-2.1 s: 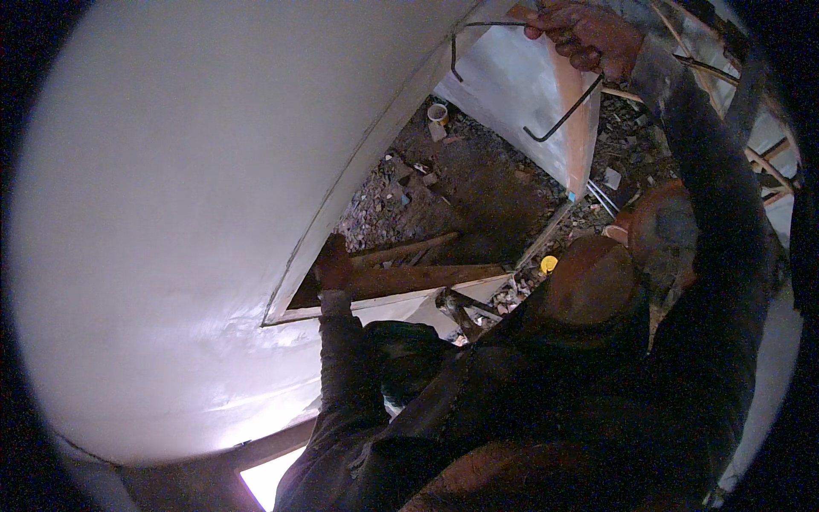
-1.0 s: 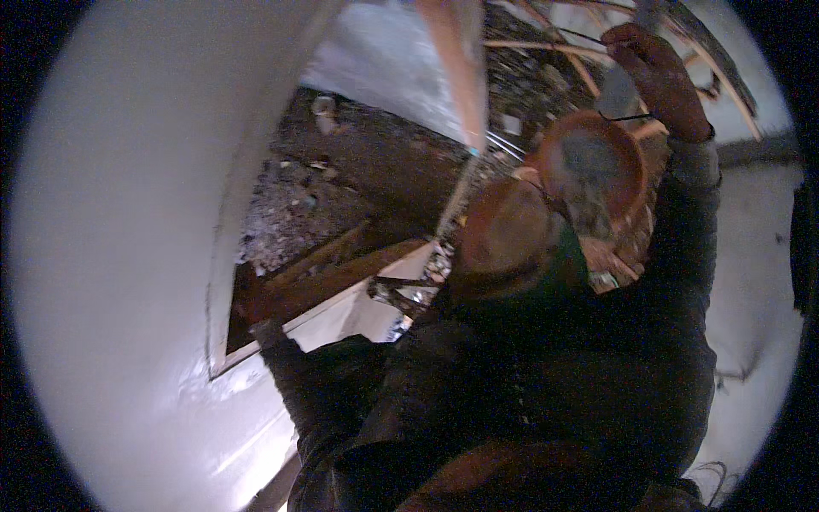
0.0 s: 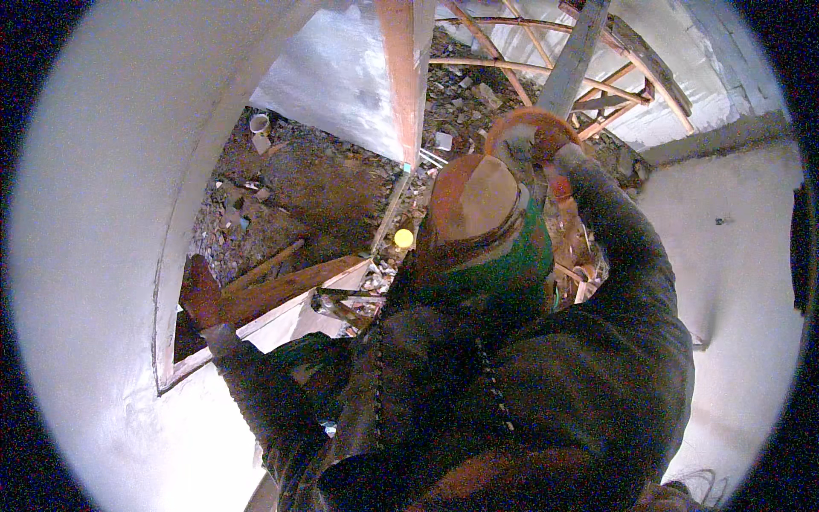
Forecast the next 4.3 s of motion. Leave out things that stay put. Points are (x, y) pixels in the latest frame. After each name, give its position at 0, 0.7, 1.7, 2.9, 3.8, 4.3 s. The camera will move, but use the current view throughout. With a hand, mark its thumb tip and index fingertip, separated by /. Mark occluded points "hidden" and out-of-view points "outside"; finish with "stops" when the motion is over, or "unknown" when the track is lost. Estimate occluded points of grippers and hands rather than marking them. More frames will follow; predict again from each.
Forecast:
rectangular plastering float with blue edge: (529, 144) (529, 144) hidden (576, 124) outside outside
left hand: (200, 266)/(193, 254) (203, 275)/(190, 270) (205, 286)/(195, 272) (206, 273)/(198, 257) (213, 258)/(199, 240) (211, 265)/(199, 247)
right hand: (521, 142)/(521, 138) (521, 109)/(526, 104) (505, 141)/(505, 128) (587, 102)/(568, 102) outside outside

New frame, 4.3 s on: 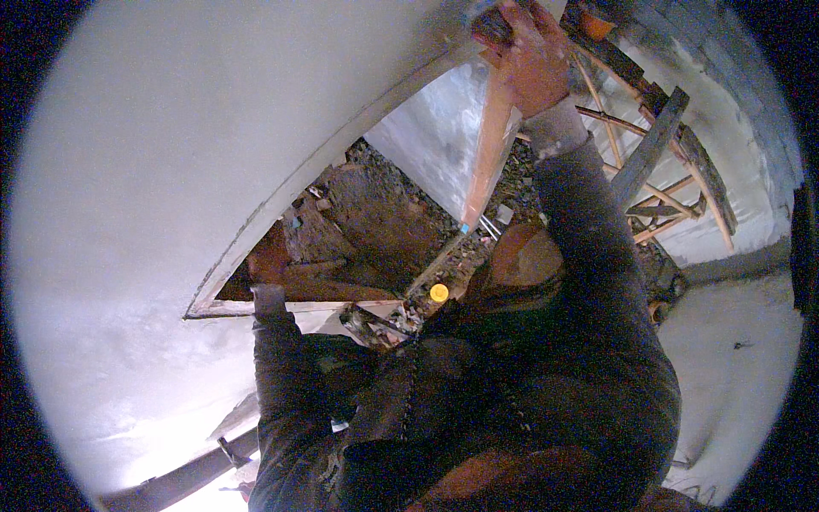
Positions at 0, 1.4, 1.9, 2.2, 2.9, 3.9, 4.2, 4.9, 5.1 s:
rectangular plastering float with blue edge: (491, 24) (543, 38) (556, 28) (536, 27) (549, 68) (511, 113) (512, 135) (545, 51) (526, 113)
left hand: (274, 238)/(271, 217) (266, 253)/(255, 238) (260, 257)/(248, 242) (257, 264)/(242, 250) (258, 277)/(240, 259) (239, 284)/(226, 271) (251, 276)/(239, 263) (258, 272)/(246, 259) (264, 264)/(252, 250)
right hand: (481, 32)/(489, 8) (542, 36)/(556, 23) (564, 22)/(578, 11) (558, 14)/(573, 4) (552, 72)/(557, 66) (506, 118)/(515, 115) (512, 137)/(515, 132) (546, 48)/(552, 39) (542, 80)/(546, 73)

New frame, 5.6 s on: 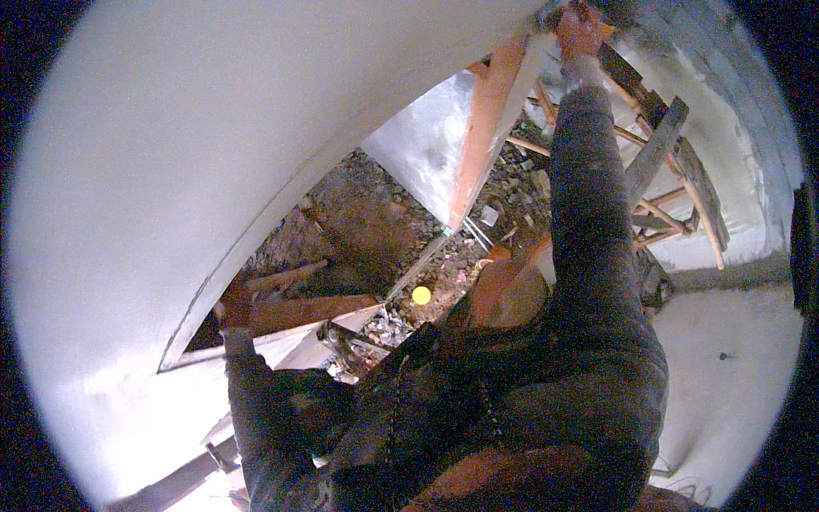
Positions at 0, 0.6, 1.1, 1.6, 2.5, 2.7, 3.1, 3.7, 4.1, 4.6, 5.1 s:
rectangular plastering float with blue edge: (554, 18) (216, 266) (282, 168) (274, 183) (507, 43) (451, 50) (470, 53) (362, 99) (195, 357) (184, 356) (161, 350)
left hand: (238, 280)/(226, 264) (249, 253)/(240, 235) (258, 250)/(246, 230) (254, 259)/(244, 239) (230, 275)/(223, 255) (221, 269)/(214, 252) (230, 262)/(221, 252) (240, 260)/(231, 246) (250, 252)/(240, 237) (259, 243)/(249, 227) (265, 232)/(253, 216)
right hand: (566, 9)/(571, 1) (261, 271)/(221, 275) (308, 194)/(284, 173) (318, 191)/(285, 169) (505, 46)/(513, 38) (455, 55)/(462, 41) (460, 48)/(469, 41) (364, 109)/(398, 71) (233, 354)/(194, 363) (207, 345)/(179, 370) (192, 344)/(161, 367)

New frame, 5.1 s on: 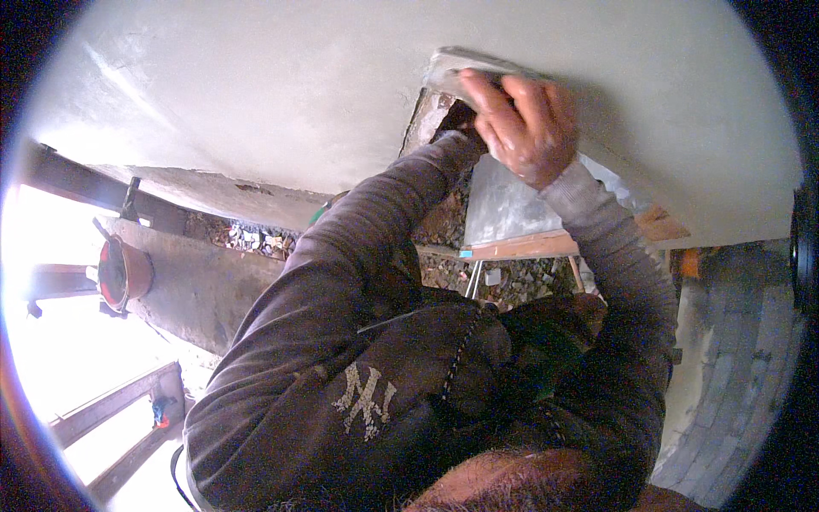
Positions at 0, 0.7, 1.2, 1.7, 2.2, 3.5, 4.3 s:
rectangular plastering float with blue edge: (476, 76) (467, 58) (538, 109) (663, 167) (653, 175) (681, 236) (675, 176)
left hand: (492, 125)/(497, 108) (489, 125)/(496, 108) (484, 121)/(492, 104) (473, 125)/(483, 108) (449, 117)/(462, 99) (430, 98)/(429, 84) (430, 94)/(430, 88)
right hand: (492, 114)/(470, 80) (485, 115)/(473, 70) (535, 144)/(540, 108) (652, 180)/(666, 170) (646, 197)/(660, 184) (688, 230)/(697, 236) (677, 193)/(690, 196)

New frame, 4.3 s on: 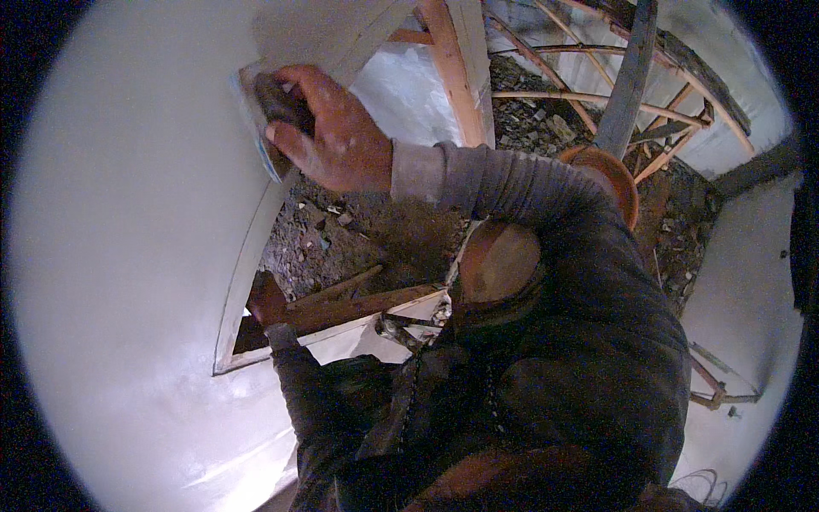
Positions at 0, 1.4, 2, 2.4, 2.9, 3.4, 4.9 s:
rectangular plastering float with blue edge: (264, 118) (517, 80) (511, 70) (520, 56) (506, 53) (499, 108) (427, 41)
left hand: (269, 278)/(265, 276) (272, 307)/(257, 301) (276, 320)/(261, 315) (277, 321)/(262, 315) (273, 315)/(258, 308) (276, 306)/(261, 297) (279, 284)/(265, 273)
right hand: (294, 98)/(304, 60) (521, 95)/(523, 78) (519, 69)/(517, 67) (528, 54)/(519, 52) (520, 48)/(509, 46) (497, 119)/(507, 107) (451, 23)/(429, 19)

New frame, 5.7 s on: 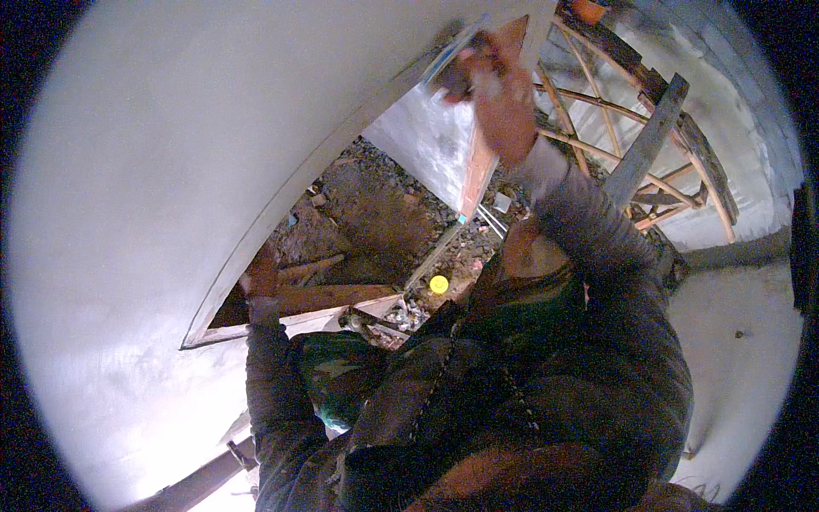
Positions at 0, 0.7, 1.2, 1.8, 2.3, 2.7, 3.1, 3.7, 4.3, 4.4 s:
rectangular plastering float with blue edge: (453, 60) (363, 148) (444, 89) (494, 49) (473, 54) (587, 145) (588, 240) (545, 66) (477, 20) (517, 11)
left hand: (259, 249)/(249, 232) (253, 251)/(243, 234) (255, 251)/(246, 234) (257, 248)/(249, 232) (258, 248)/(250, 233) (249, 254)/(246, 236) (246, 261)/(235, 245) (248, 254)/(235, 241) (244, 267)/(233, 254) (249, 262)/(238, 250)
right hand: (463, 52)/(461, 38) (387, 133)/(390, 92) (454, 93)/(458, 56) (487, 53)/(496, 32) (479, 48)/(460, 39) (590, 151)/(583, 122) (596, 249)/(591, 239) (555, 67)/(557, 45) (482, 45)/(493, 11) (515, 31)/(525, 5)

